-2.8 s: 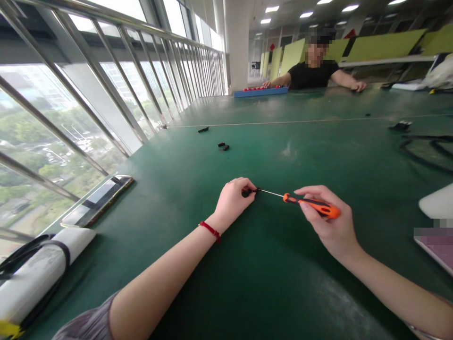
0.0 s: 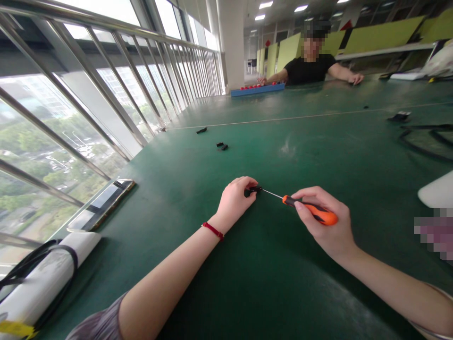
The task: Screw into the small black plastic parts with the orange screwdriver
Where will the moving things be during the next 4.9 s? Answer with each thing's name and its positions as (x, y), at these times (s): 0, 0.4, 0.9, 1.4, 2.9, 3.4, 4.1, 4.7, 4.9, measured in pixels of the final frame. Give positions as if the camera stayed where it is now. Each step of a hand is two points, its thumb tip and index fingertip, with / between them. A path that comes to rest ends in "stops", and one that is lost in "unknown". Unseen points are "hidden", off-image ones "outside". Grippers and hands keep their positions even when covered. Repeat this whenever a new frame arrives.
right hand: (294, 204)/(295, 203) (290, 207)/(293, 197) (291, 205)/(294, 200) (295, 204)/(301, 189) (294, 202)/(292, 202) (293, 199)/(292, 199) (294, 205)/(291, 205) stops

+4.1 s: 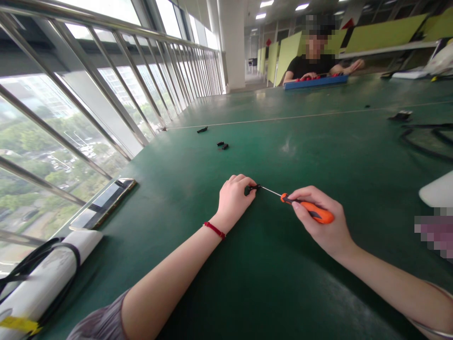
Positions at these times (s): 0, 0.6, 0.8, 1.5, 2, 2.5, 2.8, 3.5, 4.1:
orange and black screwdriver: (304, 206) (304, 205) (304, 206) (304, 195) (304, 206) (306, 206) (305, 203) (303, 204) (294, 195)
small black plastic part: (252, 188) (252, 188) (252, 188) (253, 189) (253, 189) (253, 189) (251, 188) (251, 188) (273, 197)
left hand: (253, 190)/(255, 189) (253, 190)/(257, 189) (253, 191)/(257, 189) (253, 191)/(257, 190) (253, 191)/(257, 191) (254, 191)/(257, 191) (254, 190)/(256, 188) (255, 188)/(255, 188) (271, 198)/(272, 197)
right hand: (294, 204)/(291, 204) (294, 203)/(292, 205) (294, 205)/(291, 205) (294, 203)/(299, 188) (292, 206)/(295, 193) (293, 204)/(292, 201) (294, 199)/(292, 199) (292, 202)/(289, 202) (283, 203)/(280, 194)

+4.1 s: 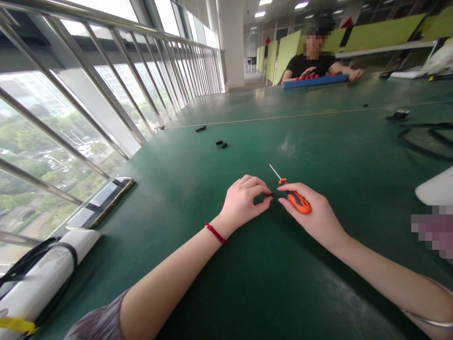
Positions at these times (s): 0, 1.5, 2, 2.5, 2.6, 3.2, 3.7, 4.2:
small black plastic part: (271, 195) (255, 192) (230, 171) (146, 179) (145, 181) (146, 185) stops
left hand: (270, 197)/(270, 196) (258, 195)/(257, 195) (231, 176)/(231, 176) (152, 182)/(147, 182) (151, 183)/(146, 184) (140, 185)/(138, 184) (144, 186)/(141, 186) (144, 188)/(141, 186)

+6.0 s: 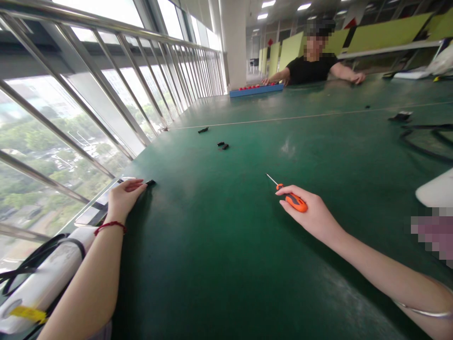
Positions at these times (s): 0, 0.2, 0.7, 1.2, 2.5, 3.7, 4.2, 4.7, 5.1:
orange and black screwdriver: (289, 195) (289, 196) (289, 196) (289, 196) (296, 195) stops
small black plastic part: (150, 184) (150, 184) (151, 184) (151, 183) (254, 178) stops
left hand: (146, 187)/(144, 181) (148, 184)/(145, 182) (149, 185)/(146, 183) (150, 187)/(147, 183) (254, 180)/(258, 178) stops
right hand: (282, 204)/(277, 199) (281, 204)/(277, 199) (281, 204)/(277, 199) (282, 203)/(277, 199) (287, 199)/(290, 194) (287, 199)/(290, 194) (288, 199)/(291, 194) (293, 191)/(290, 189) (290, 195)/(294, 185)

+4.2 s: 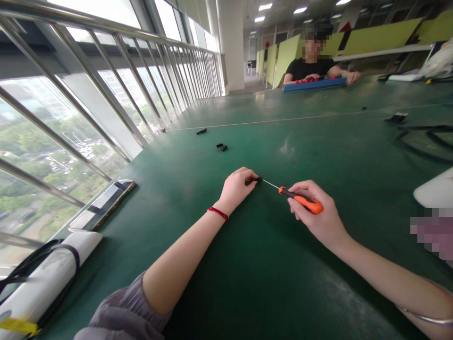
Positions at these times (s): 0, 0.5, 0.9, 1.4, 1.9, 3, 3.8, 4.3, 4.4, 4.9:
right hand: (288, 200)/(291, 196) (293, 193)/(290, 191) (291, 197)/(294, 187) (290, 197)/(290, 191) (288, 198)/(289, 194) (292, 197)/(298, 183) (291, 197)/(295, 187) (291, 198)/(295, 187) (288, 200)/(292, 188) (289, 199)/(291, 192)

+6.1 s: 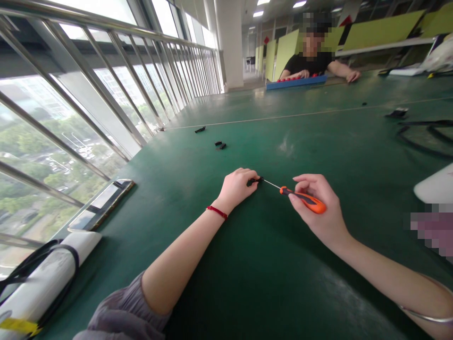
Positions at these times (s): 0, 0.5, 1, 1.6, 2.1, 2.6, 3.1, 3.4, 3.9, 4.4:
right hand: (290, 196)/(295, 183) (290, 196)/(290, 188) (288, 198)/(288, 185) (290, 196)/(289, 181) (290, 197)/(294, 180) (290, 196)/(293, 182) (291, 195)/(291, 187) (290, 196)/(294, 182) (287, 199)/(289, 189) (285, 198)/(288, 191)

